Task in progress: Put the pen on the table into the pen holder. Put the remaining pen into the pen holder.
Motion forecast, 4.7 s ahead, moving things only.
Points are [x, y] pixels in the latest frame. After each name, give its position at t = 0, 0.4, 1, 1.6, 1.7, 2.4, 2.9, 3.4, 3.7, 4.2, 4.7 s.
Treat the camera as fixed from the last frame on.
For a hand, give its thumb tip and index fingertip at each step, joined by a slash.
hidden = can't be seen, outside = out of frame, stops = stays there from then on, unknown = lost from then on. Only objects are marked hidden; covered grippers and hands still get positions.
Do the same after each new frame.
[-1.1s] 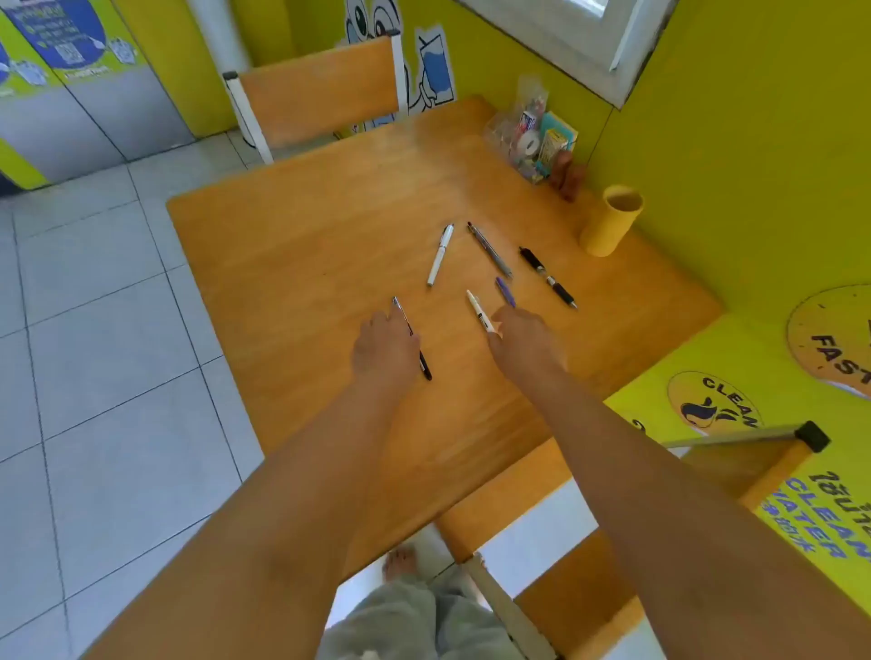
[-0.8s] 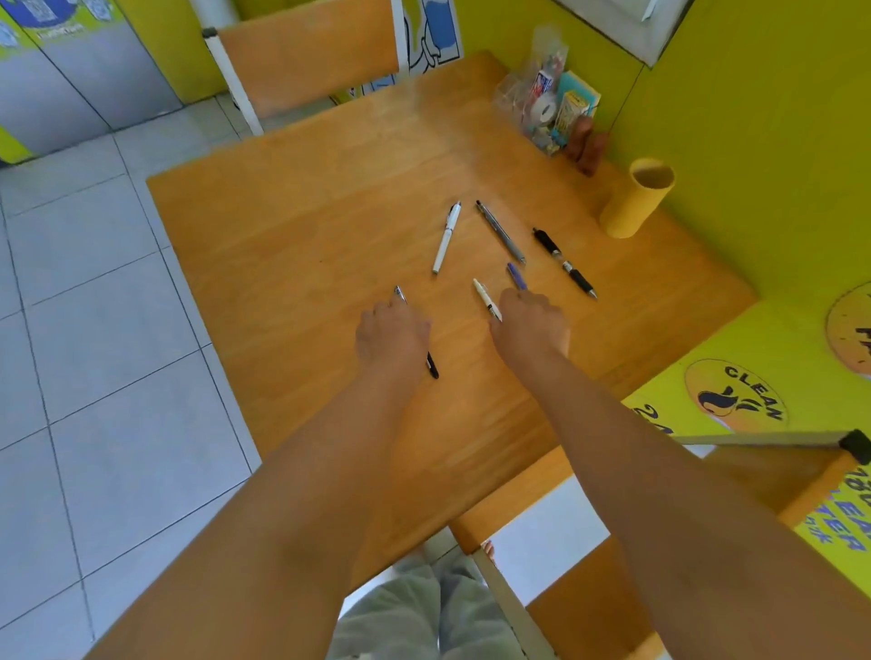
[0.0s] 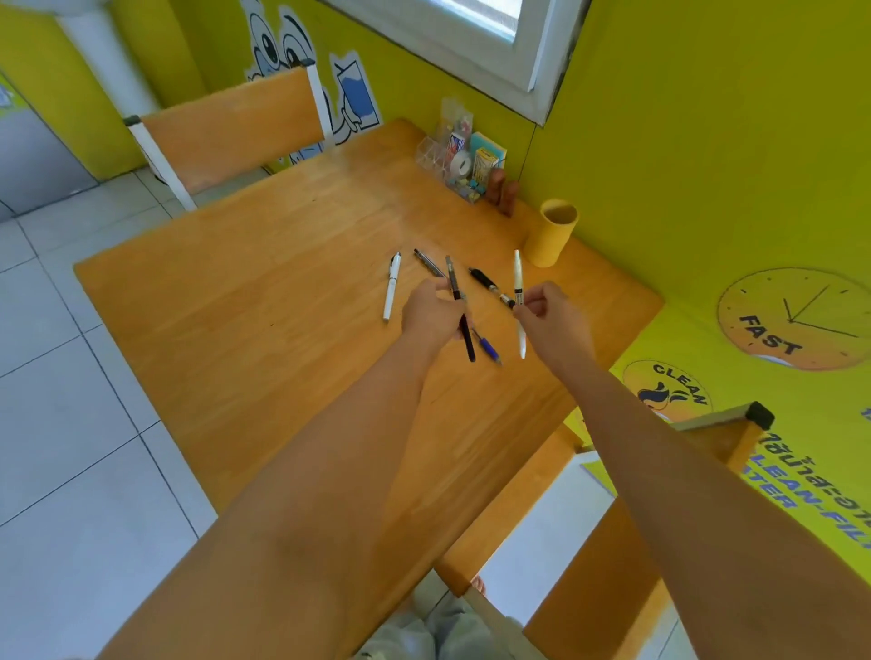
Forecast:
slim black and silver pen: [460, 309] [518, 236] [552, 185] [551, 191] [551, 191] [551, 191] [551, 191] [551, 191] [551, 191] [551, 191] hidden
cream pen with dark band: [520, 303] [599, 222] [589, 183] [558, 194] stops
white pen with silver clip: [392, 286] [392, 286] [392, 286] [392, 286] [392, 286] [393, 277] [394, 274] [387, 266] [406, 265] [505, 216] [548, 179]
blue pen: [483, 342] [483, 342] [483, 342] [483, 342] [483, 342] [469, 314] [501, 273] [490, 279] [507, 266] [610, 184] [595, 171]
black pen with rubber grip: [498, 293] [498, 293] [498, 293] [498, 293] [498, 293] [498, 293] [498, 293] [490, 286] [503, 272] [598, 185] [584, 174]
left hand: [460, 307]/[455, 290] [522, 209]/[517, 211] [556, 164]/[546, 170] [508, 211]/[501, 206] [481, 234]/[474, 226] [401, 285]/[385, 272] [401, 273]/[382, 267] [386, 266]/[374, 266] [402, 253]/[407, 256] [510, 196]/[516, 201] [552, 167]/[542, 172]
right hand: [517, 302]/[521, 299] [592, 228]/[603, 226] [586, 186]/[593, 188] [575, 222]/[581, 216] [554, 245]/[558, 237] [470, 316]/[478, 311] [503, 281]/[512, 278] [503, 290]/[504, 280] [513, 276]/[518, 276] [599, 184]/[605, 192] [583, 177]/[590, 184]

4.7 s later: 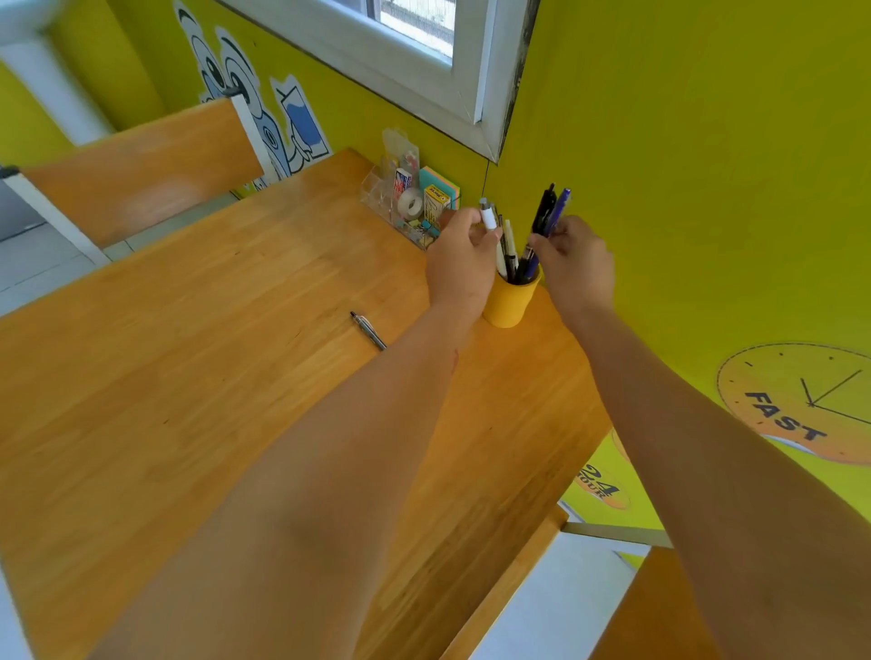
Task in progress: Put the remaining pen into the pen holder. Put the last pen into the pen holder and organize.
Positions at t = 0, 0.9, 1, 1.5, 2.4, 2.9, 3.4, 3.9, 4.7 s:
white pen with silver clip: [494, 238] [501, 248] [501, 248] [501, 248] [501, 248] [501, 248] [501, 248] [501, 248] [513, 248]
blue pen: [548, 231] [530, 271] [530, 271] [530, 271] [530, 271] [530, 271] hidden hidden [536, 244]
black pen with rubber grip: [538, 231] [516, 247] [516, 247] [516, 247] [516, 247] [516, 247] [516, 247] [516, 247] [524, 245]
gray pen: [373, 336] [373, 336] [373, 336] [373, 336] [463, 347] [595, 250] [543, 250] [525, 240] [541, 238]
left hand: [496, 227]/[485, 230] [377, 371]/[350, 339] [363, 389]/[335, 356] [353, 403]/[324, 371] [380, 409]/[360, 371] [501, 335]/[463, 290] [527, 304]/[477, 260] [520, 297]/[489, 271] [526, 297]/[490, 267]
right hand: [535, 235]/[547, 242] [474, 345]/[507, 323] [448, 358]/[475, 330] [379, 354]/[395, 324] [465, 339]/[477, 315] [591, 252]/[612, 247] [540, 263]/[545, 261] [480, 267]/[537, 202] [498, 241]/[528, 237]

